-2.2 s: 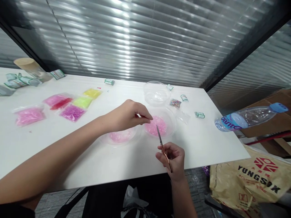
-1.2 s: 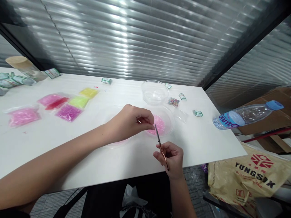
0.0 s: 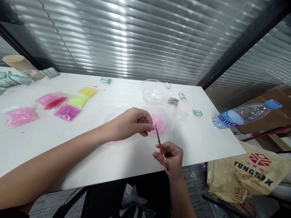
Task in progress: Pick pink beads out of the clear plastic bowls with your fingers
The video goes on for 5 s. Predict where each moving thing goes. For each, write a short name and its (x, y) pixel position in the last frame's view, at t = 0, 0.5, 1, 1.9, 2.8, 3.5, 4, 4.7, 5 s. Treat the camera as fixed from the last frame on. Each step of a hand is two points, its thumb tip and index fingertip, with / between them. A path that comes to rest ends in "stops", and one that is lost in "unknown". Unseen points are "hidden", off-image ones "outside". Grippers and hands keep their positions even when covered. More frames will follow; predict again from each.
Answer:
left hand: (156, 128)/(152, 130) (157, 130)/(155, 132) (157, 135)/(156, 136) (152, 127)/(151, 127) (156, 128)/(157, 121) (158, 132)/(156, 123) unknown
right hand: (151, 153)/(156, 150) (151, 155)/(155, 150) (150, 158)/(155, 152) (151, 149)/(155, 147) (151, 154)/(157, 151) (151, 153)/(156, 149) (155, 145)/(158, 145) stops

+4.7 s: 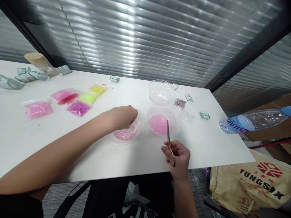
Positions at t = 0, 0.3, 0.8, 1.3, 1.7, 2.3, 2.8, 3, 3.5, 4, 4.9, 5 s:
rose-gold handled scissors: (169, 144) (169, 144) (169, 144) (168, 145) (168, 149) (163, 153) (163, 154) (163, 154) (165, 149) (170, 144) stops
left hand: (124, 125)/(125, 127) (122, 123)/(125, 126) (122, 124)/(124, 127) (131, 117)/(133, 118) (148, 123)/(153, 125) (154, 130)/(160, 133) (154, 136)/(161, 139) (155, 137)/(162, 141) (156, 129)/(166, 129) (121, 127)/(128, 129) (117, 127)/(121, 129) (117, 127)/(121, 130)
right hand: (162, 145)/(164, 146) (161, 146)/(164, 146) (162, 146)/(164, 146) (160, 147)/(163, 147) (159, 154)/(163, 151) (154, 161)/(160, 155) (153, 160)/(159, 155) (154, 161)/(159, 155) (156, 154)/(161, 152) (162, 145)/(164, 146) stops

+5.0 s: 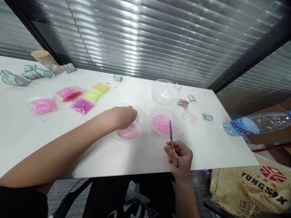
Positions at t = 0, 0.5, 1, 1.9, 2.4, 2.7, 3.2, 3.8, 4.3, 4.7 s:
rose-gold handled scissors: (172, 144) (170, 145) (167, 150) (165, 152) (172, 143) (172, 143) (172, 144) (172, 144) (168, 145) (168, 146)
left hand: (120, 126)/(124, 129) (131, 119)/(135, 122) (154, 126)/(159, 126) (158, 136)/(164, 138) unknown
right hand: (164, 146)/(166, 146) (162, 148)/(165, 147) (158, 157)/(163, 153) (155, 159)/(161, 155) (165, 146)/(166, 146) (165, 145)/(166, 146) (165, 145)/(166, 146) (165, 146)/(166, 146) (161, 148)/(163, 148) (160, 150)/(163, 149)

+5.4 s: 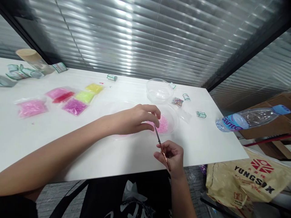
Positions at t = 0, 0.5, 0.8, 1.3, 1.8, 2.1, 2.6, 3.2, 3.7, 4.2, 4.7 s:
rose-gold handled scissors: (161, 148) (161, 148) (165, 144) (167, 142) (167, 141) (166, 141) (166, 142) (166, 141) (166, 141) (164, 143) (162, 148)
left hand: (153, 128)/(158, 130) (155, 133)/(157, 135) (142, 117)/(150, 111) (114, 127)/(120, 128) (116, 127)/(122, 129) (118, 127)/(124, 131) (125, 120)/(125, 124) (130, 114)/(130, 119) (131, 111)/(132, 117) (145, 119)/(146, 122) (152, 125)/(158, 127)
right hand: (152, 154)/(158, 152) (152, 153)/(158, 152) (157, 148)/(160, 147) (159, 144)/(161, 145) (160, 144)/(161, 145) (159, 143)/(161, 144) (160, 144)/(161, 145) (159, 144)/(161, 145) (158, 144)/(160, 145) (156, 147)/(159, 147) (153, 155)/(160, 153)

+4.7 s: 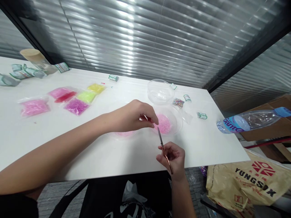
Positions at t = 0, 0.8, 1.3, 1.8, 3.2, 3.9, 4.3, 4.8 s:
rose-gold handled scissors: (163, 149) (161, 152) (160, 151) (171, 143) (170, 142) (169, 142) (168, 142) (165, 145)
left hand: (153, 126)/(159, 128) (155, 140)/(158, 140) (153, 139)/(160, 138) (125, 116)/(129, 119) (120, 124)/(125, 129) (124, 119)/(130, 122) (131, 116)/(133, 119) (143, 118)/(146, 120)
right hand: (154, 156)/(161, 153) (152, 160)/(158, 156) (151, 159)/(158, 156) (163, 145)/(164, 144) (163, 144)/(165, 144) (163, 144)/(163, 144) (161, 144)/(163, 145) (157, 149)/(159, 149)

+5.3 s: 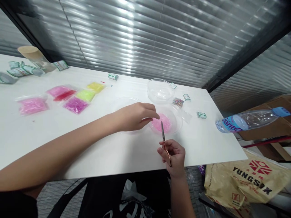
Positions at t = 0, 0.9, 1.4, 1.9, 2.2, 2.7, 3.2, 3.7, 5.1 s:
rose-gold handled scissors: (165, 144) (165, 144) (164, 148) (163, 150) (163, 150) (167, 143) (168, 142) (168, 142) (162, 147)
left hand: (150, 118)/(158, 120) (155, 119)/(163, 117) (157, 123)/(162, 124) (157, 132)/(161, 135) (157, 135)/(160, 136) (139, 114)/(146, 115) (116, 122)/(122, 123) (117, 124)/(122, 125) (154, 122)/(155, 123)
right hand: (157, 147)/(159, 146) (157, 149)/(160, 147) (155, 157)/(160, 151) (154, 158)/(160, 153) (153, 158)/(159, 154) (159, 147)/(161, 146) (161, 144)/(162, 145) (161, 144)/(162, 145) (154, 154)/(158, 151)

